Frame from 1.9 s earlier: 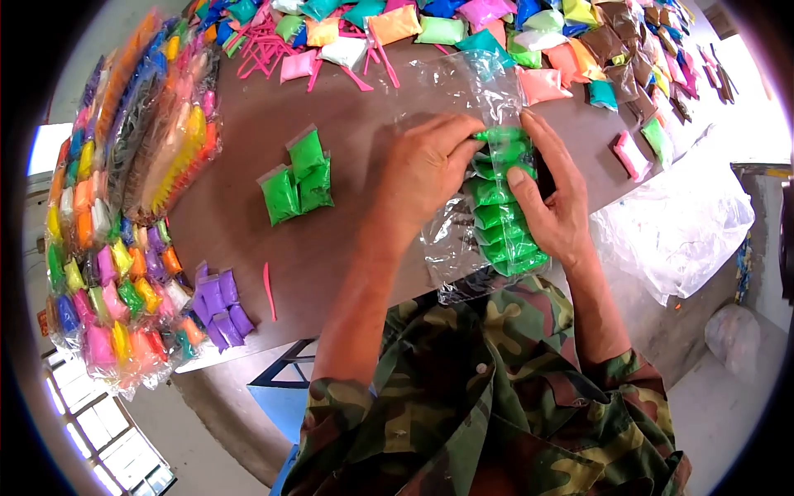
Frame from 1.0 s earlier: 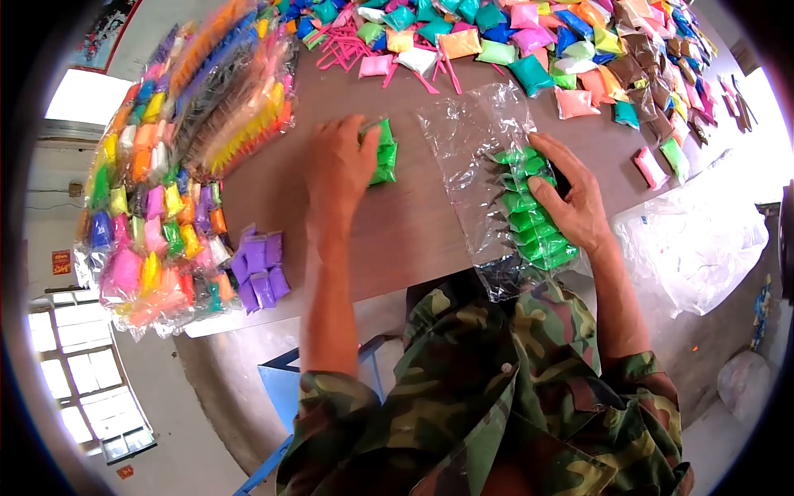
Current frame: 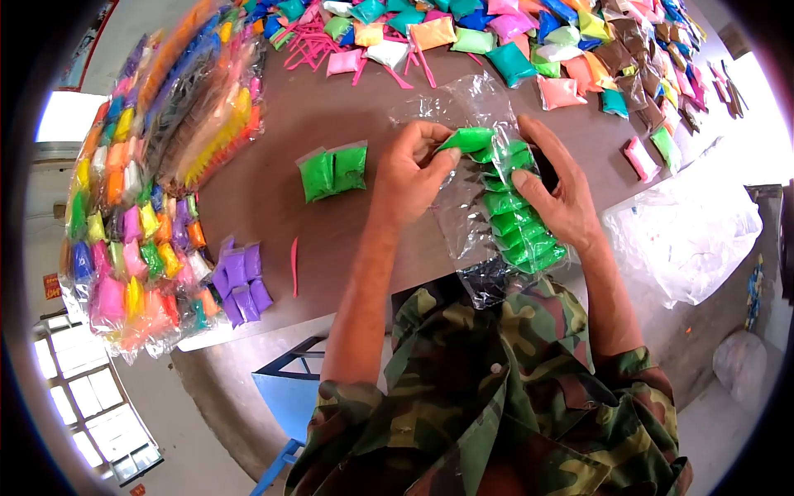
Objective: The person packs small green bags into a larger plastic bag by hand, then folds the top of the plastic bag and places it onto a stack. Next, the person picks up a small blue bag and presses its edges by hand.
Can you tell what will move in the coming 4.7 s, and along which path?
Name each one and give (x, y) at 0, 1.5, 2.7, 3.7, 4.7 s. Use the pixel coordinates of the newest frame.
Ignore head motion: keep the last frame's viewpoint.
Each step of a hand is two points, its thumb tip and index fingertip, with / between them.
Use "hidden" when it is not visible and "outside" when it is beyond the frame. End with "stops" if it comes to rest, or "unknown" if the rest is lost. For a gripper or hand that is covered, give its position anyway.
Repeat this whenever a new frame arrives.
small green packet: (466, 140) (500, 134) stops
small green packet: (350, 167) (363, 173) (486, 119) (496, 116) (500, 118)
small green packet: (316, 175) (316, 175) (316, 175) (316, 175) (440, 118)
left hand: (455, 152)/(447, 137) (382, 200)/(375, 184) (479, 130)/(474, 110) (466, 130)/(478, 101) (427, 130)/(423, 115)
right hand: (518, 175)/(522, 123) (518, 159)/(523, 114) (518, 159)/(521, 114) (515, 161)/(519, 117) (517, 160)/(528, 108)

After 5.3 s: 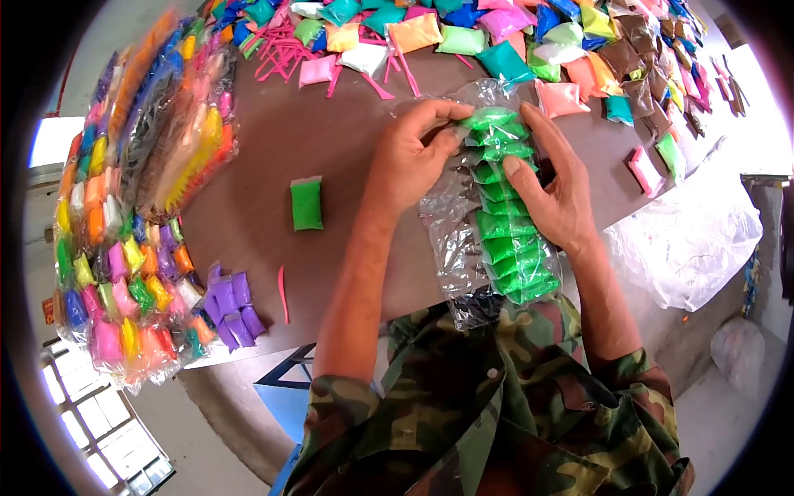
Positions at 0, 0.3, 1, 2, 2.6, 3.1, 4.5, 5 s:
clear plastic bag of green packets: (486, 205) (489, 203) (484, 204) (487, 204) (489, 202) (490, 202) (408, 190) (392, 187)
small green packet: (306, 203) (306, 203) (306, 203) (445, 110) (480, 99) (478, 94) hidden hidden
left hand: (456, 129)/(465, 112) (460, 129)/(475, 109) (308, 171)/(290, 158) (416, 122)/(416, 115) (444, 112)/(452, 102) (445, 106)/(451, 92) (304, 248)/(302, 230) (375, 250)/(327, 213)
right hand: (509, 162)/(528, 112) (510, 164)/(530, 110) (510, 162)/(524, 111) (513, 161)/(526, 112) (506, 135)/(514, 96) (481, 115)/(502, 113) (489, 164)/(477, 143) (433, 203)/(429, 154)

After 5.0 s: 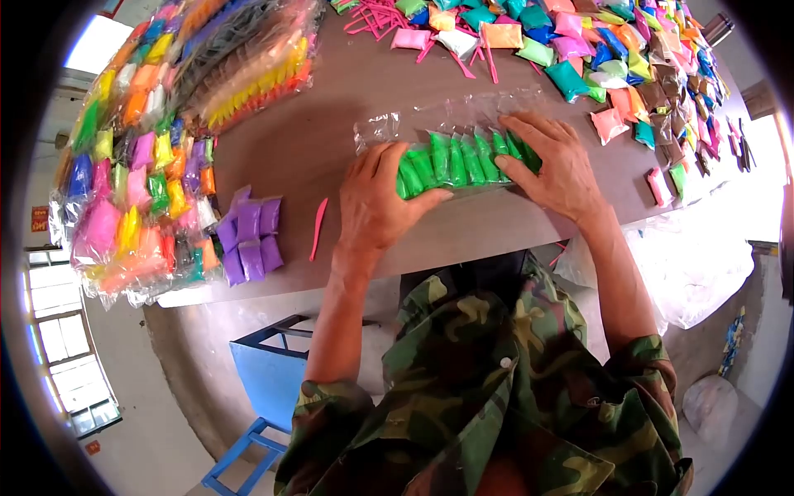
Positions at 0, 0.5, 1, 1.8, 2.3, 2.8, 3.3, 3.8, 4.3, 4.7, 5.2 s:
clear plastic bag of green packets: (459, 149) (454, 152) (460, 152) (454, 155) (457, 155) (458, 158) (468, 162) (468, 162) (469, 156) (462, 156) (461, 158)
left hand: (437, 194)/(410, 145) (439, 202)/(420, 142) (460, 197)/(447, 144) (480, 201)/(462, 153) (493, 202)/(485, 136) (510, 221)/(507, 180) (535, 289)/(518, 277) (556, 332)/(525, 330) (504, 251)/(496, 207) (489, 197)/(482, 136) (504, 196)/(499, 136)
right hand: (505, 158)/(510, 119) (483, 161)/(480, 117) (477, 167)/(465, 135) (492, 150)/(490, 142) (524, 146)/(520, 132) (532, 132)/(527, 112) (525, 233)/(515, 219) (570, 239)/(575, 251) (607, 235)/(602, 221) (550, 169)/(551, 125) (535, 164)/(531, 127)

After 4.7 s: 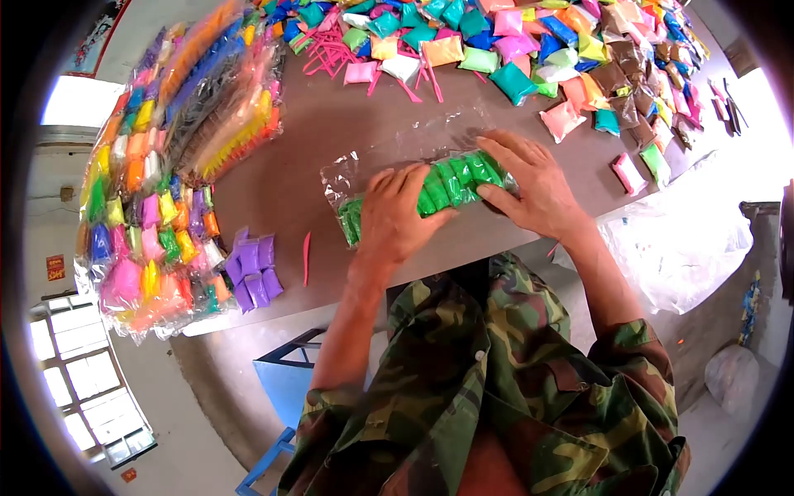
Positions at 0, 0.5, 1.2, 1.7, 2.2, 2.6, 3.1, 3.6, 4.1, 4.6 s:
clear plastic bag of green packets: (419, 177) (419, 180) (419, 184) (422, 191) (417, 194) (421, 190) (422, 185) (419, 186) (423, 184) (426, 190)
left hand: (443, 215)/(425, 162) (456, 213)/(440, 160) (447, 227)/(418, 171) (391, 245)/(357, 201) (392, 249)/(352, 201) (408, 237)/(370, 195) (426, 230)/(393, 184) (407, 207)/(396, 191) (398, 195)/(395, 190) (398, 197)/(400, 189)
right hand: (488, 185)/(484, 142) (477, 180)/(467, 146) (480, 170)/(471, 153) (424, 217)/(416, 185) (423, 210)/(416, 184) (421, 208)/(416, 185) (423, 206)/(419, 188) (445, 192)/(437, 163) (442, 176)/(448, 171) (430, 194)/(424, 187)

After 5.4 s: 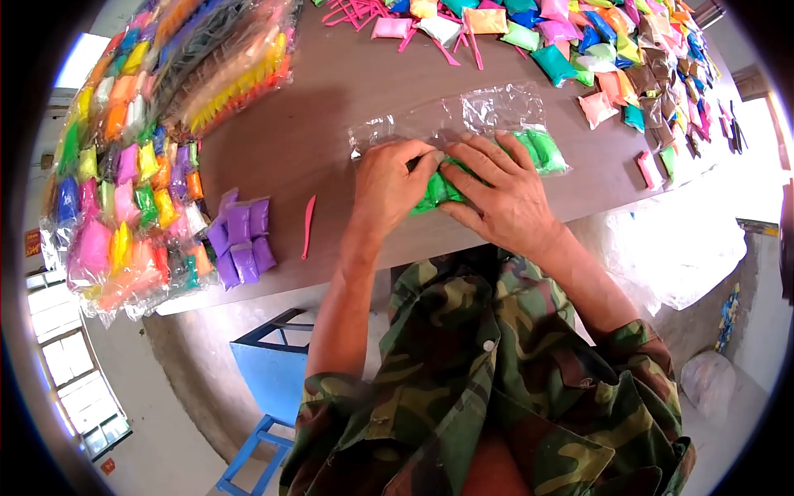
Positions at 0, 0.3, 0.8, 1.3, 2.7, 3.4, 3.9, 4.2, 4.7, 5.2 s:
clear plastic bag of green packets: (457, 155) (458, 155) (457, 159) (454, 182) (457, 176) (455, 184) (460, 186) (452, 186) (439, 177) (431, 156)
left hand: (433, 156)/(429, 151) (430, 148)/(427, 142) (382, 140)/(377, 132) (387, 212)/(396, 199) (386, 223)/(396, 209) (380, 220)/(387, 206) (378, 224)/(379, 211) (395, 236)/(381, 207) (348, 182)/(348, 177) (354, 175)/(335, 156)
right hand: (451, 206)/(450, 168) (447, 206)/(446, 168) (446, 204)/(446, 167) (447, 204)/(450, 173) (525, 147)/(527, 123) (524, 168)/(517, 154) (519, 204)/(521, 174) (523, 196)/(523, 173) (509, 143)/(513, 138) (502, 108)/(505, 96)

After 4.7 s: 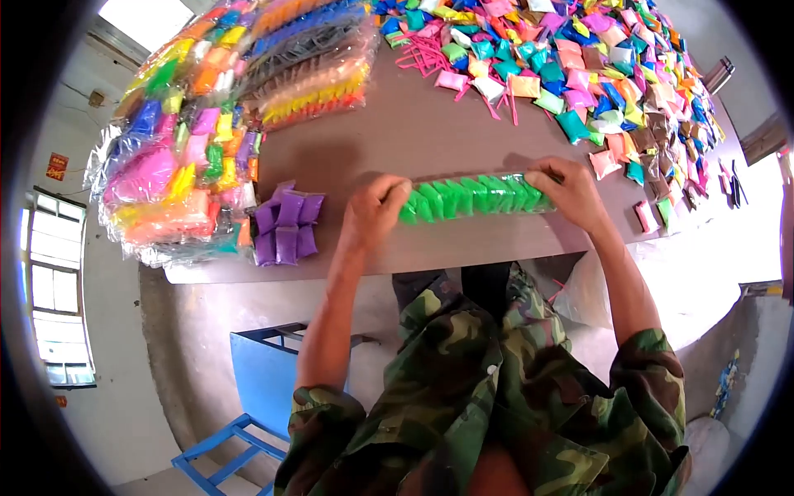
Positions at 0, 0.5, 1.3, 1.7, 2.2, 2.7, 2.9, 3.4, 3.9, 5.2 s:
clear plastic bag of green packets: (475, 197) (470, 184) (339, 9) (310, 4) (309, 15) stops
small teal-blue packet: (572, 125) (572, 125) (572, 125) (572, 125) (572, 125) (572, 125) (572, 125) (572, 125) (572, 125) (496, 198)
left hand: (405, 187)/(404, 186) (407, 187)/(391, 172) (262, 26)/(246, 30) (253, 22)/(243, 26) (253, 33)/(249, 40) (252, 30)/(248, 38) (254, 23)/(247, 26) (411, 133)/(400, 120) (466, 184)/(461, 160) (499, 196)/(492, 177)
right hand: (531, 178)/(534, 177) (528, 153)/(532, 147) outside outside outside outside/(362, 1) outside/(376, 2) (508, 172)/(510, 154) (522, 184)/(524, 170) (505, 215)/(512, 183)

